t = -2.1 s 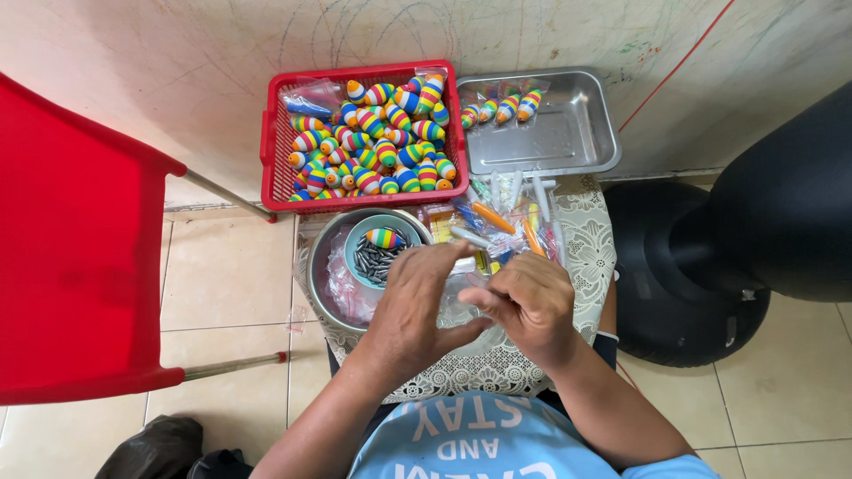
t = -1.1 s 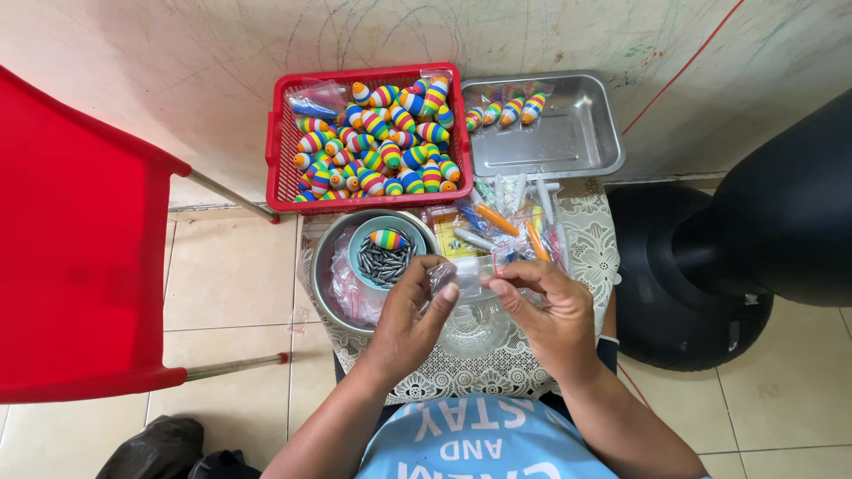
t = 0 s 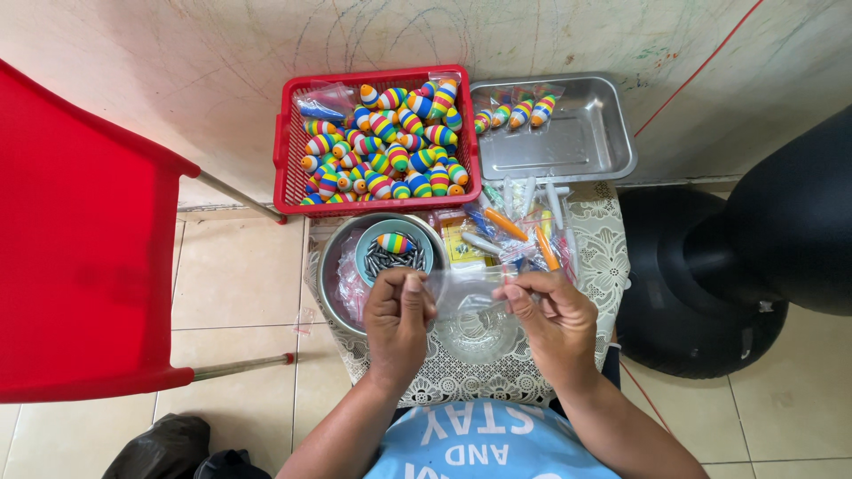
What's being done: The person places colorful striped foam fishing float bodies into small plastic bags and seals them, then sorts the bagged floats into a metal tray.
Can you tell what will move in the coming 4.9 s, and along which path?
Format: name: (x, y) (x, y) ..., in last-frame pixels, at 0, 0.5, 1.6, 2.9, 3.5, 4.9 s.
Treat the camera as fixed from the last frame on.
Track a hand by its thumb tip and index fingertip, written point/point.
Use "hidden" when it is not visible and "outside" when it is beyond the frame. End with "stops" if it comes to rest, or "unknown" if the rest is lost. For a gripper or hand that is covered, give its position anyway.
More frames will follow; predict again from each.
rainbow striped foam float: (395, 243) (395, 243) hidden (445, 266) (425, 262) (438, 280)
small clear zip bag: (469, 291) (469, 301) (370, 276) (454, 260) (440, 262) (459, 279)
left hand: (410, 277)/(425, 281) (469, 319)/(461, 274) (405, 284)/(368, 255) (474, 266)/(467, 225) (458, 271)/(444, 247) (473, 265)/(469, 266)
right hand: (509, 293)/(503, 290) (468, 314)/(459, 322) (396, 244)/(375, 224) (462, 269)/(461, 266) (466, 275)/(462, 276) (473, 278)/(471, 276)

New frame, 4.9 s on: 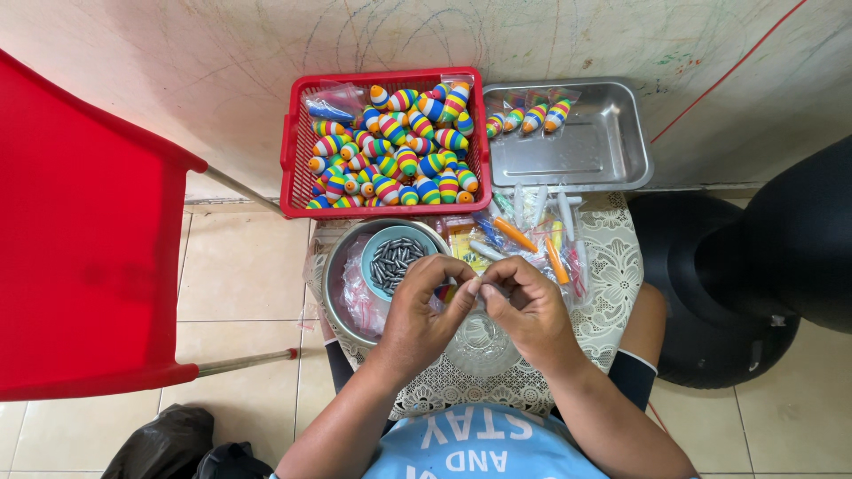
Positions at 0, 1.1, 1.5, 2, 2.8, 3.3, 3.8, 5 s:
rainbow striped foam float: (445, 294) (450, 307) (452, 302) hidden hidden (456, 316) (453, 318) (579, 121)
small clear zip bag: (466, 293) (477, 301) (478, 298) (483, 304) (476, 303) (483, 310) (488, 310) (585, 114)
left hand: (481, 279)/(476, 280) (478, 287)/(478, 290) (474, 284)/(475, 282) (477, 290)/(476, 289) (464, 294)/(464, 292) (479, 301)/(475, 300) (483, 302)/(481, 302) (397, 304)/(378, 270)
right hand: (480, 291)/(477, 288) (487, 298)/(481, 303) (485, 289)/(477, 290) (491, 294)/(482, 295) (486, 302)/(478, 317) (492, 306)/(488, 311) (480, 315)/(475, 316) (588, 112)/(599, 106)

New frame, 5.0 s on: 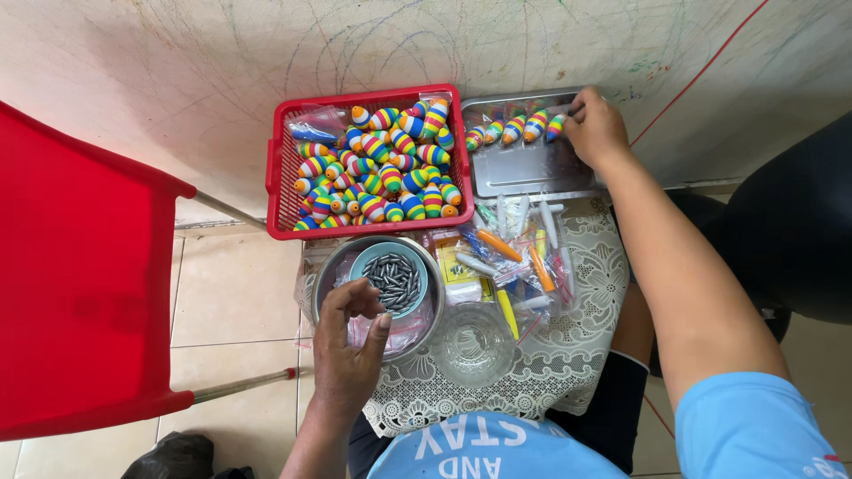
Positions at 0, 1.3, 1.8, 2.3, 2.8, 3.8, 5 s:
left hand: (384, 316)/(364, 284) (343, 282)/(337, 273) (348, 292)/(346, 281) (365, 197)/(379, 196) (359, 203)/(358, 178) (346, 295)/(349, 290) (347, 300)/(344, 303)
right hand: (565, 118)/(575, 112) (553, 230)/(548, 236) (541, 293)/(531, 297) (531, 313)/(522, 317) (535, 311)/(528, 314) (514, 339)/(511, 334) (505, 359)/(502, 357)

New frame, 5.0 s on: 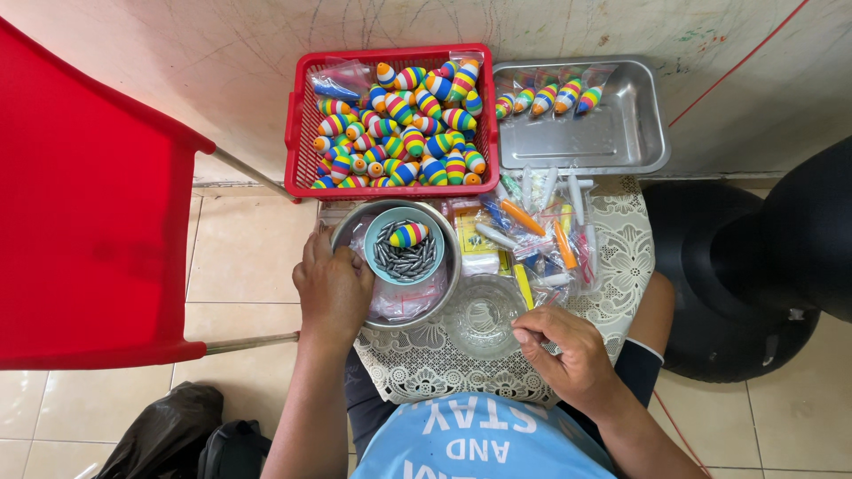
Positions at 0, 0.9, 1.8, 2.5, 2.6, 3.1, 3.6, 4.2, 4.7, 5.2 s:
small clear zip bag: hidden hidden (391, 257) (480, 283) (480, 287) (485, 299) (484, 311) (487, 291) stops
left hand: (360, 267)/(356, 269) (356, 248)/(358, 255) (363, 252)/(369, 261) (470, 296)/(468, 292) (471, 299)/(470, 292) (471, 293)/(473, 307) (500, 331)/(508, 287) (470, 298)/(476, 276) (463, 286)/(460, 279) (447, 272)/(451, 273)
right hand: (518, 336)/(514, 334) (513, 339)/(510, 335) (508, 339)/(504, 334) (506, 286)/(502, 273) (500, 293)/(495, 274) (508, 283)/(506, 307) (471, 314)/(508, 330) (487, 317)/(500, 294) (518, 288)/(509, 289) (513, 302)/(504, 303)

